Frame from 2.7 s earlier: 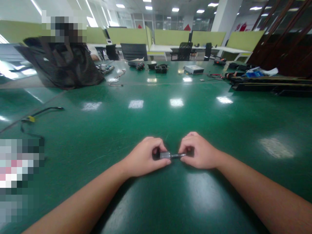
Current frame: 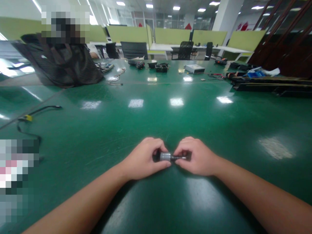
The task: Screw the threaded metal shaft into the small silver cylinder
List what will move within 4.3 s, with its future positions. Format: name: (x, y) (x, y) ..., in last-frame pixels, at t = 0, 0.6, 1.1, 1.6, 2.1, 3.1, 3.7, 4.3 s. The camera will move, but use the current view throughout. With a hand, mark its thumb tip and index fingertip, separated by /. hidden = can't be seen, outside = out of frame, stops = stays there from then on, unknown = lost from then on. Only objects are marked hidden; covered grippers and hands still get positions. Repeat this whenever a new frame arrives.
right hand: (178, 162)/(176, 160) (182, 162)/(184, 160) (189, 159)/(191, 156) (178, 163)/(175, 156) (175, 163)/(172, 158) (178, 163)/(176, 160) (183, 163)/(185, 160) (182, 160)/(183, 159)

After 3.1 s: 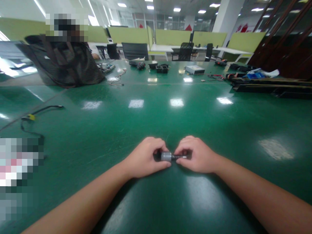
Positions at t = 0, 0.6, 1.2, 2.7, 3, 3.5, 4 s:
right hand: (178, 162)/(177, 159) (183, 162)/(185, 159) (183, 159)/(183, 158) (176, 160)/(174, 158) (178, 160)/(176, 158) (185, 160)/(184, 158) (190, 155)/(190, 153)

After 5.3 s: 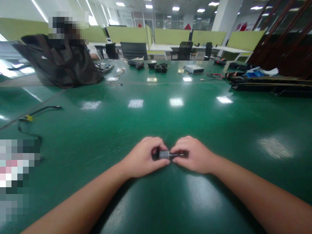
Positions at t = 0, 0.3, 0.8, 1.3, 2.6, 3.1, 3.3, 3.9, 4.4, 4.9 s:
right hand: (173, 161)/(171, 157) (174, 160)/(172, 157) (176, 160)/(174, 157) (177, 160)/(179, 158) (176, 160)/(174, 155) (174, 159)/(173, 156) (173, 158)/(171, 156) (173, 158)/(172, 156) (174, 159)/(174, 158) (176, 159)/(175, 158)

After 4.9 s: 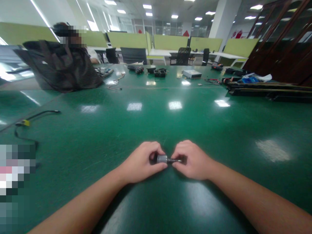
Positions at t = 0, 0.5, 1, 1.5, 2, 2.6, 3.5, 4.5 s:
right hand: (174, 164)/(174, 164) (180, 164)/(180, 164) (188, 161)/(187, 162) (173, 164)/(170, 160) (173, 165)/(170, 162) (171, 163)/(168, 162) (173, 164)/(171, 163) (179, 164)/(179, 162)

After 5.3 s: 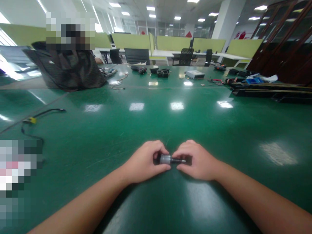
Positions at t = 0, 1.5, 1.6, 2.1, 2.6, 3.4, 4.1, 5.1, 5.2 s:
right hand: (179, 167)/(174, 162) (176, 163)/(174, 162) (177, 164)/(174, 162) (178, 165)/(178, 162) (181, 164)/(183, 162) (179, 167)/(174, 160) (175, 165)/(172, 162) (178, 165)/(176, 163) (177, 165)/(177, 163)

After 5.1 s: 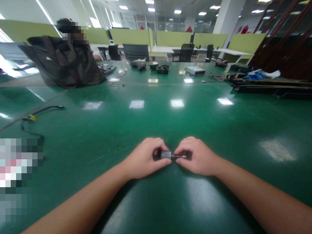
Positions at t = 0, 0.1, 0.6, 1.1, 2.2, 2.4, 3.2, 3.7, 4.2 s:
right hand: (178, 161)/(176, 159) (177, 161)/(177, 159) (181, 161)/(182, 159) (190, 157)/(191, 155) (175, 163)/(172, 159) (174, 162)/(173, 159) (176, 161)/(175, 159) (178, 162)/(177, 159) (180, 161)/(182, 159)

